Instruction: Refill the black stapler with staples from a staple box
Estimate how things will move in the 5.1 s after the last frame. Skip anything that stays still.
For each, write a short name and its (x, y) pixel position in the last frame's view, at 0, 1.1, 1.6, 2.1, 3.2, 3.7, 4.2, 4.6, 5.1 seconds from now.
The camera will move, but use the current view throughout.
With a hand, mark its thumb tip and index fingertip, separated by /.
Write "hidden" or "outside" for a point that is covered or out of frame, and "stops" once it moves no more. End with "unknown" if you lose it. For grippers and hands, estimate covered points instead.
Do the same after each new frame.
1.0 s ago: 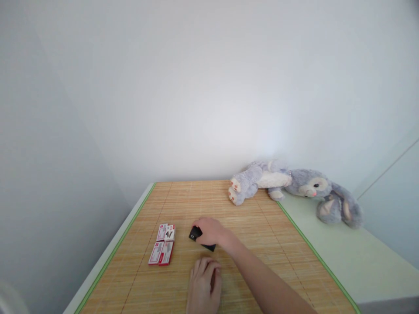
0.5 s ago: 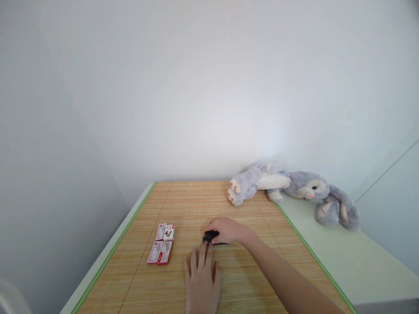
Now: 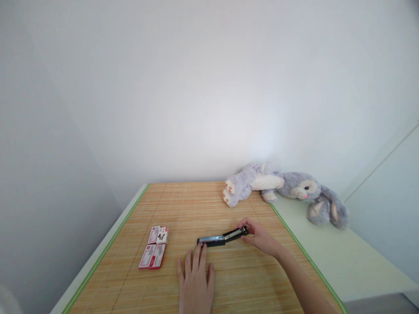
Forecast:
black stapler: (220, 239) (220, 239) (220, 239) (220, 239) (220, 239) (222, 252) (220, 254) stops
red and white staple box with grey picture: (158, 256) (226, 264) (223, 265) (211, 269) (223, 270) stops
left hand: (208, 266)/(208, 246) (211, 273)/(213, 261) (211, 276)/(212, 265) (211, 277)/(212, 265) (206, 255)/(205, 246) (211, 264)/(211, 254) stops
right hand: (243, 238)/(240, 228) (231, 260)/(236, 272) (233, 259)/(235, 262) (218, 265)/(216, 269) (222, 277)/(220, 266) (217, 256)/(215, 257) (219, 257)/(218, 251) (227, 254)/(223, 246) (232, 247)/(228, 237)

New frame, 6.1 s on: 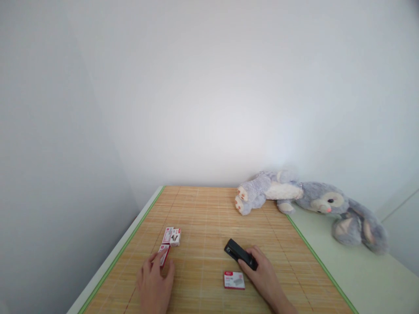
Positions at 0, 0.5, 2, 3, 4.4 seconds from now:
red and white staple box with grey picture: (234, 280) (234, 279) (227, 267) hidden hidden
red and white staple box: (163, 255) (163, 255) (164, 253) (226, 265) hidden
red and white staple box: (168, 235) (168, 235) (168, 235) (168, 235) (227, 264)
left hand: (170, 261)/(168, 249) (225, 296)/(229, 265) (169, 258)/(163, 247) (228, 283)/(231, 253) (229, 278)/(231, 249)
right hand: (243, 261)/(244, 259) (244, 259)/(244, 256) (244, 264)/(240, 256) (241, 267)/(237, 259) (240, 269)/(236, 262)

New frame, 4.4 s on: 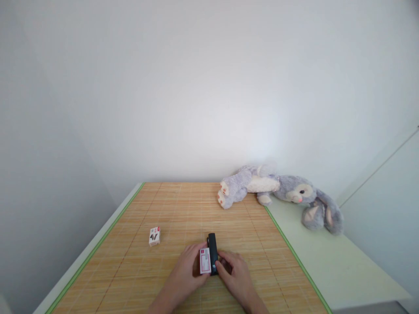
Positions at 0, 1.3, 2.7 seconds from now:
black stapler: (213, 253) (213, 254) (262, 244)
red and white staple box: (205, 260) (205, 262) (257, 252)
small white box with black picture: (155, 235) (155, 235) (250, 235)
left hand: (206, 274)/(209, 245) (196, 239)/(196, 232) (249, 259)/(248, 233)
right hand: (217, 263)/(214, 256) (210, 281)/(215, 246) (264, 266)/(259, 250)

